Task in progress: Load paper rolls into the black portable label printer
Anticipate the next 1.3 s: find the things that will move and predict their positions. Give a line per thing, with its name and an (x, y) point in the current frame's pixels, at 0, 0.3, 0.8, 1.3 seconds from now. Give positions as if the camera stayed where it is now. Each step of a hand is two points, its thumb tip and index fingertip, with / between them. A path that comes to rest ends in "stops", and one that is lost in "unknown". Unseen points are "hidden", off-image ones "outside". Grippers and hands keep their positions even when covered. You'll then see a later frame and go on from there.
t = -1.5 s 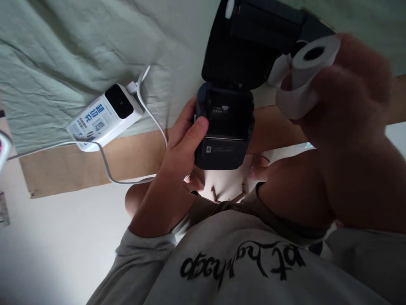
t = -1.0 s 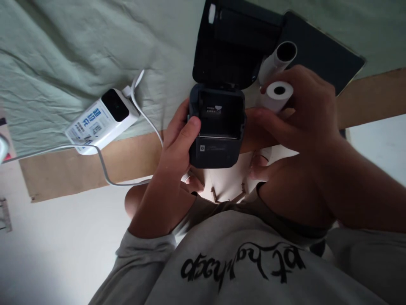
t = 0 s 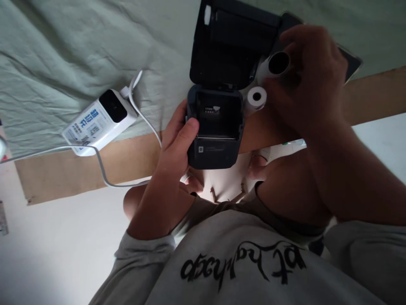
white label roll with wide core: (274, 66) (277, 76) (273, 78) (266, 96)
right hand: (271, 86)/(277, 45) (278, 92)/(265, 68) (269, 94)/(263, 62) (238, 134)/(245, 91)

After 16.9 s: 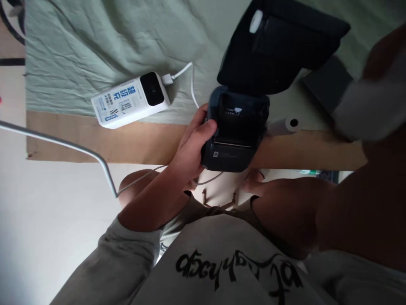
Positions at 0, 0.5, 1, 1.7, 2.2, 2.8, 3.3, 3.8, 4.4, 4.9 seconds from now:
white paper roll with narrow core: (284, 126) (284, 126) (284, 126) (284, 120) (257, 118) (239, 135) (240, 139) (233, 158) (235, 156) (234, 155)
white label roll with wide core: hidden (310, 83) (303, 91) stops

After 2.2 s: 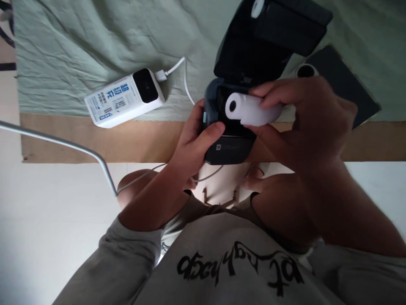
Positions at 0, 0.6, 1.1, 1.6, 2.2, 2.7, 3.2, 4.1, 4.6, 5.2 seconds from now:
white paper roll with narrow core: (252, 109) (234, 127) (237, 132) (230, 151) (232, 149) (231, 148) (259, 129) (337, 77) (273, 107) (272, 108)
left hand: (222, 120)/(220, 104) (210, 125)/(216, 100) (233, 147)/(212, 86) unknown
right hand: (250, 122)/(257, 108) (235, 144)/(238, 143) unknown

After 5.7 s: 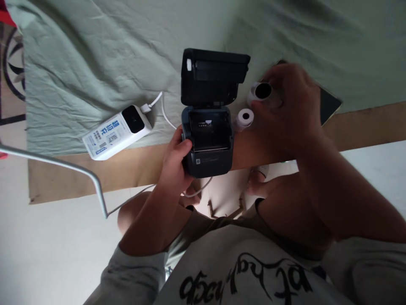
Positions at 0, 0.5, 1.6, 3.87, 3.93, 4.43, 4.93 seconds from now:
white label roll with wide core: (261, 93) (256, 113) (212, 145) hidden (212, 148) (212, 144) (310, 86)
left hand: (190, 135)/(195, 128) (190, 136)/(195, 127) (208, 157)/(186, 116) unknown
right hand: (257, 103)/(264, 81) (260, 127)/(259, 85) (222, 165)/(223, 155) (225, 147)/(252, 164) (233, 129)/(251, 158) (216, 142)/(217, 134) (310, 74)/(289, 75)

